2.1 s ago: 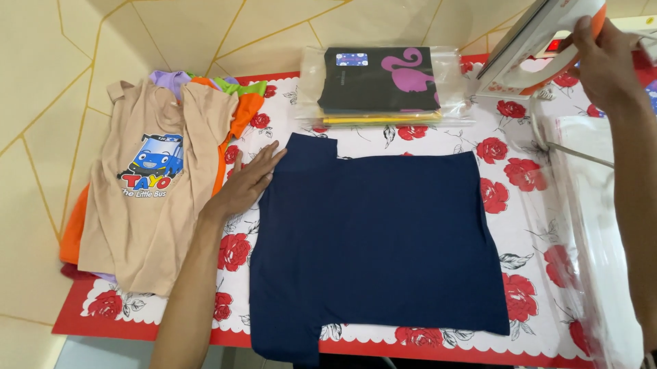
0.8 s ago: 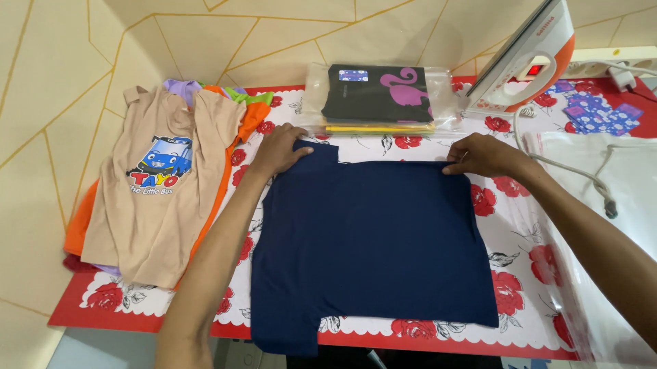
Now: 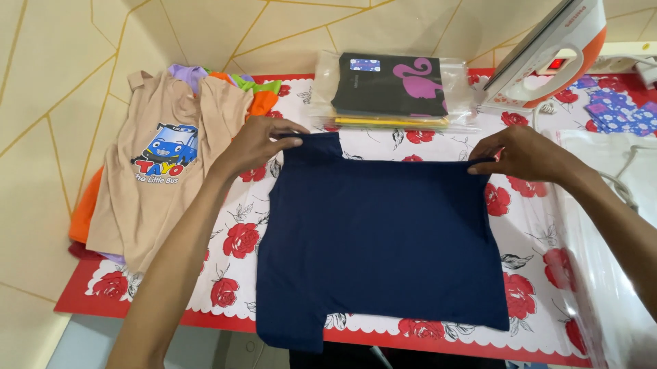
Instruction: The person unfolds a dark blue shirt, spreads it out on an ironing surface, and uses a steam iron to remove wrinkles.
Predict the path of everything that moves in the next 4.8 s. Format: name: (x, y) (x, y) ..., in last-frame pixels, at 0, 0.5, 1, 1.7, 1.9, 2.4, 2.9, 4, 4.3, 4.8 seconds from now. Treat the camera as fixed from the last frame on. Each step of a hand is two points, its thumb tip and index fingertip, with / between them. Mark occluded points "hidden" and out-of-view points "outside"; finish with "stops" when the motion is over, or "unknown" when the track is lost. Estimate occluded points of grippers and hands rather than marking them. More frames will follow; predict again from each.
dark blue shirt: (380, 241) (380, 256) (380, 256) (382, 241) (393, 218) (395, 211) stops
left hand: (302, 142)/(309, 134) (289, 221)/(300, 214) (291, 238)/(298, 238) (288, 175)/(286, 179) (298, 158)/(297, 162) (327, 211)/(329, 199) (322, 208)/(326, 204) (366, 188)/(373, 158) (356, 192)/(351, 165) (334, 193)/(320, 163)
right hand: (474, 173)/(470, 165) (474, 223)/(472, 214) (465, 233)/(471, 230) (459, 187)/(464, 188) (464, 165)/(467, 164) (454, 195)/(453, 184) (463, 188)/(460, 189) (392, 177)/(382, 153) (399, 188)/(394, 161) (456, 169)/(451, 146)

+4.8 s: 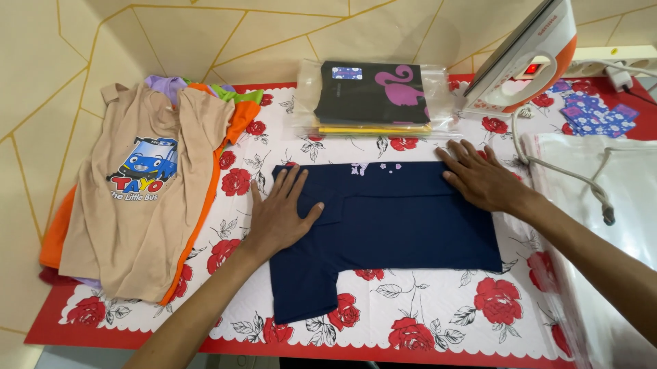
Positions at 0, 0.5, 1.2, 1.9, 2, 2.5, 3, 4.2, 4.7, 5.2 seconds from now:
white and orange steam iron: (521, 64) (521, 64) (533, 40) (401, 170) (394, 171) (402, 170) (406, 168) (432, 162) (448, 170) (433, 171)
left hand: (321, 204)/(306, 173) (304, 186)/(289, 155) (302, 187)/(287, 154) (301, 186)/(286, 156) (300, 187)/(285, 157) (299, 187)/(285, 156) (300, 189)/(287, 154) (299, 193)/(301, 166) stops
right hand: (441, 175)/(436, 152) (569, 41)/(604, 29) (584, 20)/(570, 33) (367, 174)/(370, 151) (359, 174)/(361, 152) (369, 176)/(370, 152) (371, 166)/(377, 142) (397, 163)/(398, 141) (416, 178)/(412, 156) (401, 176)/(398, 153)

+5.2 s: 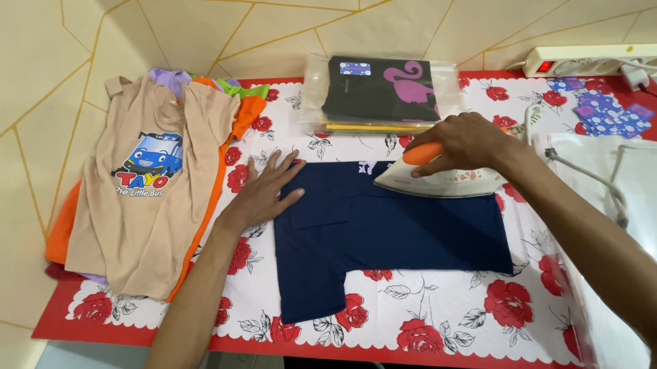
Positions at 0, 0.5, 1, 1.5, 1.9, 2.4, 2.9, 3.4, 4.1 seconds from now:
white and orange steam iron: (445, 170) (423, 167) (394, 167) (363, 167) (352, 163) (347, 160) (345, 159) (343, 164) (351, 188)
left hand: (305, 193)/(307, 164) (307, 201)/(298, 156) (306, 202)/(293, 154) (306, 202)/(289, 153) (280, 174)/(289, 152) (273, 165)/(282, 159) (276, 166)/(279, 161) stops
right hand: (411, 176)/(408, 151) (387, 169)/(390, 144) (357, 165)/(363, 140) (325, 168)/(328, 144) (313, 167)/(318, 142) (309, 160)/(316, 134) (308, 162)/(312, 136) (309, 171)/(308, 147) (315, 189)/(319, 166)

